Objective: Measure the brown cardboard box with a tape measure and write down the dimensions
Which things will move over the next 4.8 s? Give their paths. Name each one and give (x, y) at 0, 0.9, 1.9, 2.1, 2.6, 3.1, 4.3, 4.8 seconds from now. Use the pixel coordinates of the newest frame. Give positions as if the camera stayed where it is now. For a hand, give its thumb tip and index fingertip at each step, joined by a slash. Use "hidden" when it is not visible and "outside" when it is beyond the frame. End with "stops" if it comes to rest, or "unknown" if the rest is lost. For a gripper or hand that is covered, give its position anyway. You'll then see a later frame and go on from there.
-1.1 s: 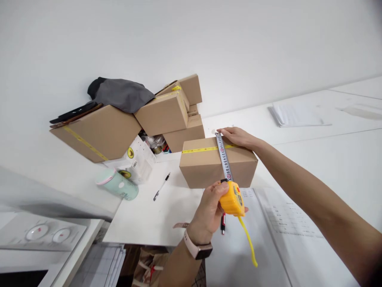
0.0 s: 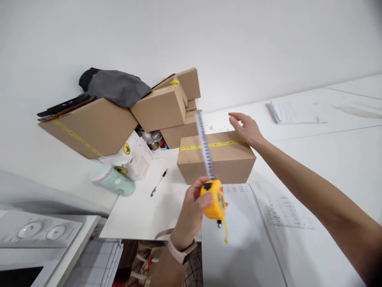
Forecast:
brown cardboard box with yellow tape stripe: (216, 158) (223, 168) (226, 152) stops
yellow tape measure: (213, 200) (180, 209) (214, 244) (217, 237) (189, 197) (184, 186) stops
red and black pen: (219, 222) (219, 222) (219, 222) (219, 222) (219, 222) (219, 222) (281, 172) (259, 154)
left hand: (211, 192)/(210, 181) (180, 208)/(181, 193) (219, 269)/(222, 229) (224, 258)/(215, 205) (192, 202)/(190, 182) (212, 204)/(206, 183) (241, 243)/(231, 211) (241, 242)/(230, 211)
right hand: (231, 119)/(228, 117) (257, 193)/(268, 169) (276, 181)/(271, 166) (252, 202)/(245, 194) (238, 234)/(229, 215) (251, 212)/(240, 197) (267, 174)/(271, 168) (249, 152)/(246, 153)

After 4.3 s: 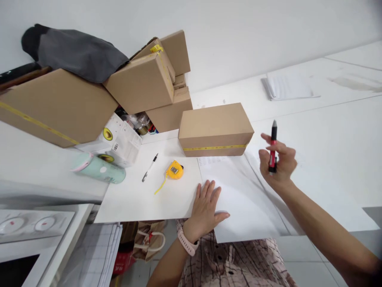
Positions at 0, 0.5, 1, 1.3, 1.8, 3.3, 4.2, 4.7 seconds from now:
brown cardboard box with yellow tape stripe: (215, 131) (216, 129) (220, 126) (222, 126) stops
red and black pen: (273, 147) (250, 129) (259, 122) (264, 126) (244, 155) (233, 149) stops
left hand: (229, 215)/(220, 189) (229, 214)/(220, 189) (228, 214)/(220, 189) (228, 217)/(220, 191) (232, 185)/(227, 174) (229, 180)/(227, 171) stops
right hand: (256, 151)/(261, 145) (239, 129)/(236, 132) (251, 123)/(248, 124) (252, 125)/(248, 125) (230, 150)/(230, 158) (227, 156)/(232, 160) stops

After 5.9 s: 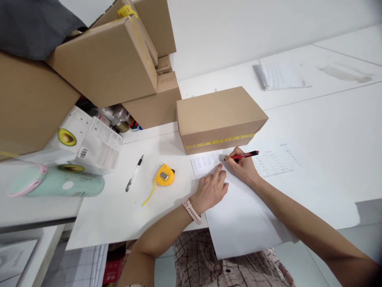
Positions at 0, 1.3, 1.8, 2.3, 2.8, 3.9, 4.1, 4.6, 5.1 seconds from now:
yellow tape measure: (165, 175) (165, 175) (165, 175) (165, 175) (165, 175) (191, 192) (218, 218) (146, 123) (163, 115)
red and black pen: (242, 155) (243, 155) (250, 158) (250, 174) (245, 177) (254, 184) stops
left hand: (227, 185)/(224, 173) (227, 184)/(225, 173) (227, 184)/(225, 174) (227, 185)/(225, 174) (227, 187)/(225, 176) (196, 199)/(190, 180) (228, 239)/(220, 202) (137, 121)/(141, 122) (153, 106)/(154, 110)
right hand: (226, 156)/(232, 160) (227, 156)/(234, 160) (233, 155)/(235, 158) (256, 172)/(241, 158) (260, 174)/(241, 161) (249, 181)/(237, 171) (230, 203)/(215, 201) (280, 86)/(290, 93) (246, 98)/(249, 96)

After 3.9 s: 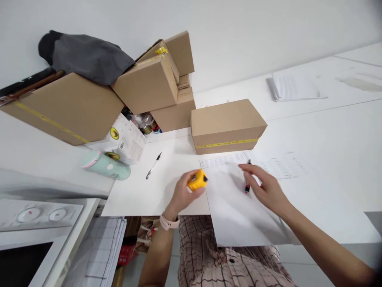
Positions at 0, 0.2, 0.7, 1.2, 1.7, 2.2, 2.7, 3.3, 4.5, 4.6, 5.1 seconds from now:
yellow tape measure: (198, 180) (216, 198) (168, 124) (180, 120) (180, 119) (179, 119) (222, 169) (247, 148) (192, 152) (193, 148) (194, 138)
left hand: (201, 186)/(198, 171) (222, 213)/(219, 187) (162, 122)/(164, 124) (174, 113)/(174, 116) (175, 113)/(174, 116) (176, 113)/(173, 116) (224, 169)/(223, 159) (252, 143)/(245, 143) (198, 152)/(190, 144) (196, 148)/(190, 141) (199, 138)/(190, 131)
right hand: (246, 174)/(238, 167) (226, 186)/(216, 187) (272, 99)/(281, 104) (250, 107)/(253, 106) (248, 110)/(248, 112) (251, 107)/(255, 114) (226, 94)/(228, 101) (220, 99)/(222, 104) (268, 114)/(262, 112) (263, 112)/(257, 110) (248, 91)/(249, 101)

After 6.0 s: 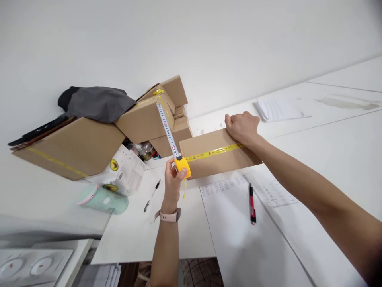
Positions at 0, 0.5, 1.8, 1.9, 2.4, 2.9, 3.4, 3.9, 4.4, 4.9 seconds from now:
brown cardboard box with yellow tape stripe: (220, 153) (217, 147) (217, 149) (216, 150) (216, 163) (210, 155) stops
yellow tape measure: (182, 167) (237, 197) (253, 214) (247, 223) (228, 241) (233, 245) (234, 246) (224, 235) (188, 205) (186, 205)
red and black pen: (252, 203) (252, 203) (252, 203) (252, 203) (252, 203) (252, 203) (252, 203) (255, 206) (256, 196) (254, 178)
left hand: (187, 166)/(179, 158) (246, 204)/(230, 185) (268, 234)/(242, 199) (261, 244)/(235, 203) (242, 261)/(219, 222) (246, 269)/(224, 225) (246, 272)/(221, 220) (232, 253)/(210, 213) (191, 212)/(183, 194) (245, 218)/(241, 203)
right hand: (226, 113)/(229, 125) (221, 110)/(226, 124) (214, 116)/(225, 128) (217, 117)/(226, 128) (225, 137)/(231, 145) (238, 133)/(223, 137) (234, 192)/(227, 187) (245, 196)/(250, 192) (255, 193)/(249, 187) (243, 175)/(242, 179)

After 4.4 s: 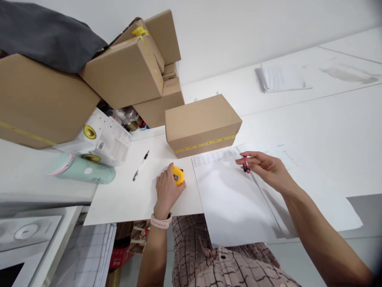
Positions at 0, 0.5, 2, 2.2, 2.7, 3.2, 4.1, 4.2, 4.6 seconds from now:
red and black pen: (246, 165) (246, 148) stops
left hand: (180, 181)/(172, 165) (231, 184)/(229, 171) (235, 179)/(230, 166) stops
right hand: (246, 162)/(240, 157) (235, 145)/(233, 150) (229, 152)/(234, 157) stops

